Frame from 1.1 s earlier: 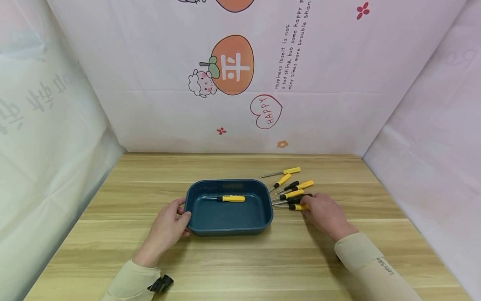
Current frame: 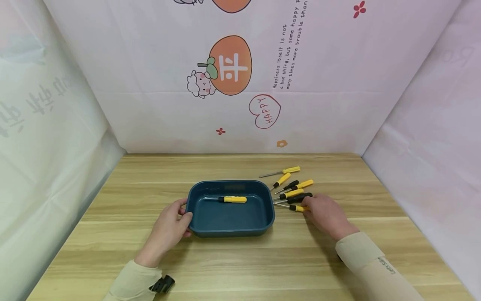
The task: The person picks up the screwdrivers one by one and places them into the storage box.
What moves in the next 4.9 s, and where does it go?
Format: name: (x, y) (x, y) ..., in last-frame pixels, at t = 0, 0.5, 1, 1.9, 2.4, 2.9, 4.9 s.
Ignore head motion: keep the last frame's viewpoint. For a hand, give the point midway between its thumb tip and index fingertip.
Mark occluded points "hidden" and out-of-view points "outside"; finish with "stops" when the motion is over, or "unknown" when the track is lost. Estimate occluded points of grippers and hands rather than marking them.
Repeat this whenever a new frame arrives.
yellow screwdriver with black collar: (295, 208) (297, 207) (299, 206) (297, 202) (295, 196) (290, 191) (248, 185)
right hand: (308, 211) (309, 211) (311, 211) (310, 206) (308, 199) (303, 195) (260, 189)

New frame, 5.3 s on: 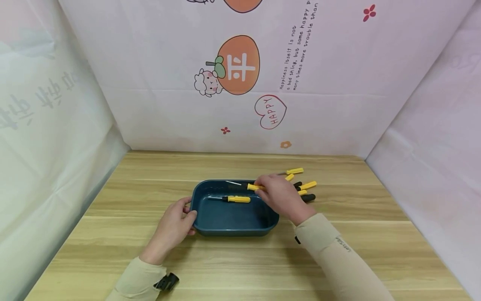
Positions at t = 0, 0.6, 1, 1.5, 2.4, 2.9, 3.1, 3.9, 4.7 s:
yellow screwdriver with black collar: (247, 186) (241, 189) (238, 192) (235, 195) (230, 200) stops
right hand: (260, 190) (254, 192) (251, 195) (248, 198) (242, 202) stops

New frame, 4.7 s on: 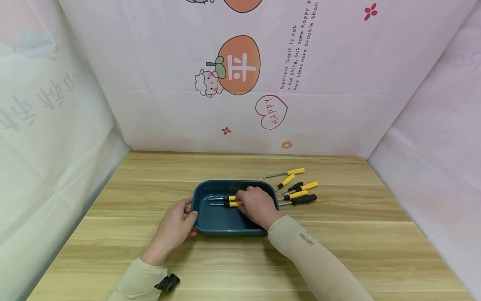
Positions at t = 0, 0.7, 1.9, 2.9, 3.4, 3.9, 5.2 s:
right hand: (242, 205) (242, 205) (243, 204) (243, 204) (243, 203) (244, 201) (250, 194)

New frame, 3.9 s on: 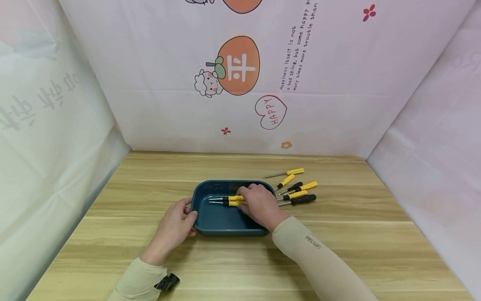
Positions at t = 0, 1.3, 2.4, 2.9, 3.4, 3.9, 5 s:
right hand: (243, 201) (249, 193) (271, 187) (282, 184) (292, 184) (300, 187) (305, 195)

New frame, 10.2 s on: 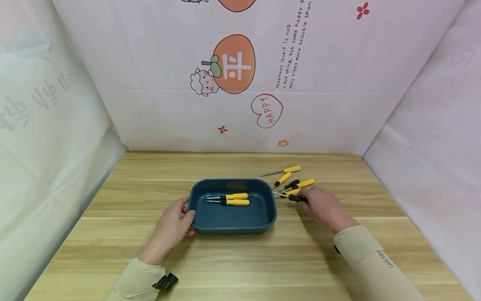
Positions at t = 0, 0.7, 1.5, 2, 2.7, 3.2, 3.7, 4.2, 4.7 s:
black-handled screwdriver: (293, 198) (292, 191) (287, 187) (282, 186) (271, 184) (263, 185) (255, 186) (248, 188) (241, 190)
right hand: (304, 201) (303, 195) (297, 191) (292, 190) (281, 189) (272, 187) (265, 188) (258, 190) (252, 192)

